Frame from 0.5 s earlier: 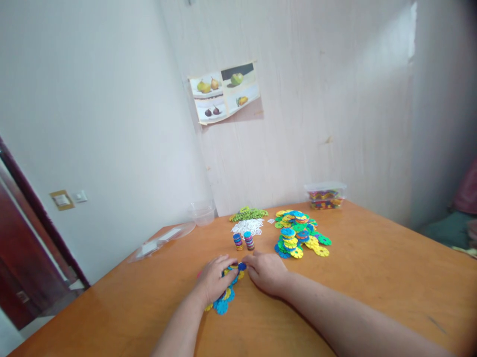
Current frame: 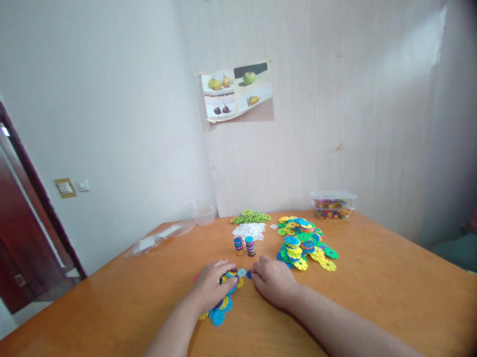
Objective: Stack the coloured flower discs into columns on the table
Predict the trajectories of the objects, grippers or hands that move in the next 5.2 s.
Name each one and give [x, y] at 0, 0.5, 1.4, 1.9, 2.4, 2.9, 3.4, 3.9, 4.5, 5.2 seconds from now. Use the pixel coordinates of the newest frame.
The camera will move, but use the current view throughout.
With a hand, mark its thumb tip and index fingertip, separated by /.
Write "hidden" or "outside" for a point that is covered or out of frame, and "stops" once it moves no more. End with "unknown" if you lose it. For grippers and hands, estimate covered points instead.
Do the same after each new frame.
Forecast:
pale blue flower disc: [241, 273] [241, 273] [241, 273] [241, 273] [243, 271] [248, 265] [254, 260] [253, 265] [253, 265] hidden
sky blue flower disc: hidden hidden hidden hidden hidden hidden [235, 269] [235, 269] [236, 265] [253, 260]
left hand: [236, 280]/[237, 268] [236, 282]/[237, 269] [237, 264]/[238, 265] [242, 274]/[240, 270] [242, 274]/[240, 268] [248, 263]/[244, 258] [234, 255]/[234, 254] [232, 263]/[231, 266] [236, 266]/[235, 263] [238, 255]/[237, 252]
right hand: [256, 273]/[257, 278] [259, 266]/[255, 268] [256, 267]/[257, 273] [256, 268]/[255, 272] [256, 268]/[256, 272] [253, 270]/[250, 262] [256, 262]/[256, 261] [254, 265]/[256, 265] [254, 264]/[256, 264] [254, 264]/[254, 261]

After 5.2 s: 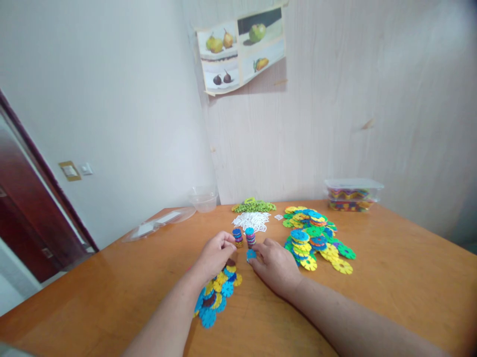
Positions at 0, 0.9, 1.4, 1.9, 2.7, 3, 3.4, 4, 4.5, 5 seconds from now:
brown flower disc: [231, 263] [231, 264] [238, 260] [249, 254] [251, 259] [251, 259] [251, 259] hidden hidden hidden
yellow flower disc: [231, 269] [231, 269] [231, 269] [231, 269] [232, 267] [235, 264] [243, 261] [251, 255] stops
left hand: [236, 248]/[235, 244] [232, 262]/[229, 261] [238, 257]/[238, 250] [237, 250]/[236, 245] [231, 268]/[232, 264] [235, 262]/[236, 257] [242, 257]/[240, 250] [229, 251]/[230, 251] [230, 270]/[230, 266] [230, 271]/[229, 267]
right hand: [253, 258]/[253, 254] [253, 259]/[254, 257] [249, 262]/[247, 249] [251, 257]/[251, 256] [255, 257]/[254, 256] [249, 263]/[249, 259] [246, 266]/[247, 261] [251, 258]/[255, 256] stops

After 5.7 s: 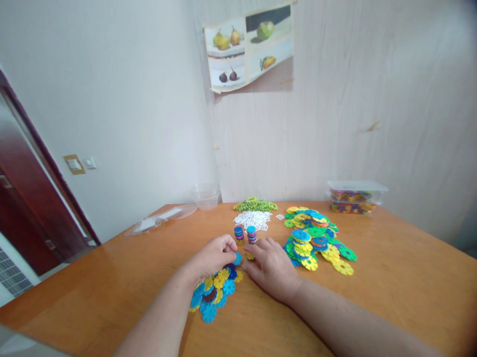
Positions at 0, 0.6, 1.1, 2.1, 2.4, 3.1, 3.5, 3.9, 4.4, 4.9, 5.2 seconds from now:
sky blue flower disc: [238, 259] [251, 253] [251, 256] [251, 256] hidden hidden hidden hidden hidden hidden hidden
black flower disc: [227, 260] [227, 260] [227, 260] [245, 256] [250, 254] stops
left hand: [236, 259]/[236, 254] [228, 245]/[229, 243] [224, 255]/[225, 254] [241, 254]/[242, 244] [239, 254]/[241, 247] [242, 261]/[245, 250] [227, 241]/[227, 235] [216, 235]/[217, 236] [224, 235]/[226, 237] [224, 230]/[228, 237] [221, 228]/[223, 235]
right hand: [246, 264]/[245, 251] [251, 256]/[255, 255] [252, 258]/[256, 257] [248, 262]/[247, 254] [254, 257]/[254, 252] [264, 255]/[257, 236] [257, 259]/[251, 256] [241, 285]/[240, 278] [236, 296]/[239, 287] stops

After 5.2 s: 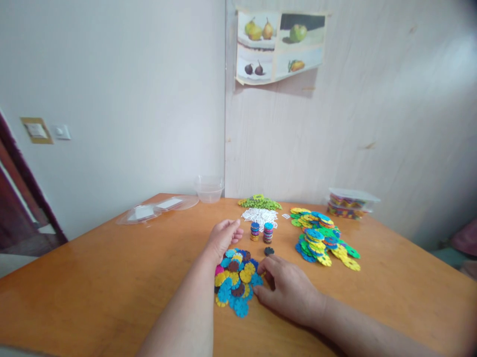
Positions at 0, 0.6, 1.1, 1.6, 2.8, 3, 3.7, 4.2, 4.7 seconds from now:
sky blue flower disc: [256, 281] [274, 246] [269, 248] [269, 249] [268, 250] [268, 250] hidden hidden hidden
yellow flower disc: [250, 269] [250, 269] [250, 269] [250, 269] [273, 241] [272, 246] [268, 249] stops
yellow flower disc: [246, 276] [246, 276] [246, 276] [246, 276] [246, 276] [246, 276] [246, 276] [247, 277] [273, 244]
right hand: [262, 288]/[263, 278] [277, 253]/[279, 250] [272, 253]/[275, 248] [271, 254]/[276, 253] [276, 249]/[274, 242] [277, 252]/[274, 245] [257, 284]/[248, 271] [256, 280]/[249, 270] [277, 249]/[276, 244]

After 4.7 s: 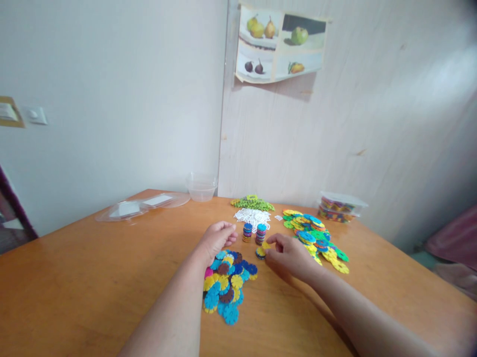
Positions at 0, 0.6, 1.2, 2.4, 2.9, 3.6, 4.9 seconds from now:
yellow flower disc: [237, 282] [237, 282] [236, 279] [261, 250] [261, 250] [261, 250] hidden
left hand: [238, 226]/[235, 231] [238, 226]/[235, 232] [238, 226]/[236, 232] [260, 258]/[253, 257] [258, 255]/[253, 257] [257, 253]/[254, 257] [220, 212]/[235, 223]
right hand: [269, 251]/[269, 246] [251, 278]/[244, 266] [247, 282]/[238, 283] [273, 251]/[262, 250] [272, 254]/[263, 253] [273, 254]/[264, 251] [233, 271]/[228, 263]

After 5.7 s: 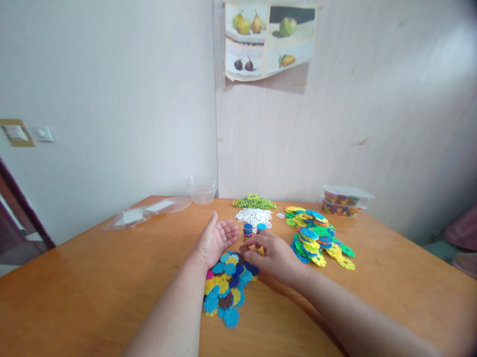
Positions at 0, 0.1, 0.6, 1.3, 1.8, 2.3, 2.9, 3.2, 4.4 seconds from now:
brown flower disc: [244, 249] [257, 240] [262, 247] [263, 249] hidden hidden hidden hidden hidden
sky blue flower disc: [230, 269] [230, 269] [230, 269] [230, 268] [251, 244] [262, 248] [262, 247] [262, 247] hidden
yellow flower disc: hidden hidden hidden hidden [232, 265] [232, 265] [232, 265] [233, 268] [263, 248]
right hand: [250, 254]/[245, 250] [262, 246]/[257, 243] [266, 251]/[264, 248] [232, 275]/[233, 267] [253, 252]/[251, 245] [266, 252]/[263, 245] [235, 273]/[235, 265] [237, 275]/[235, 266] [235, 274]/[240, 272]

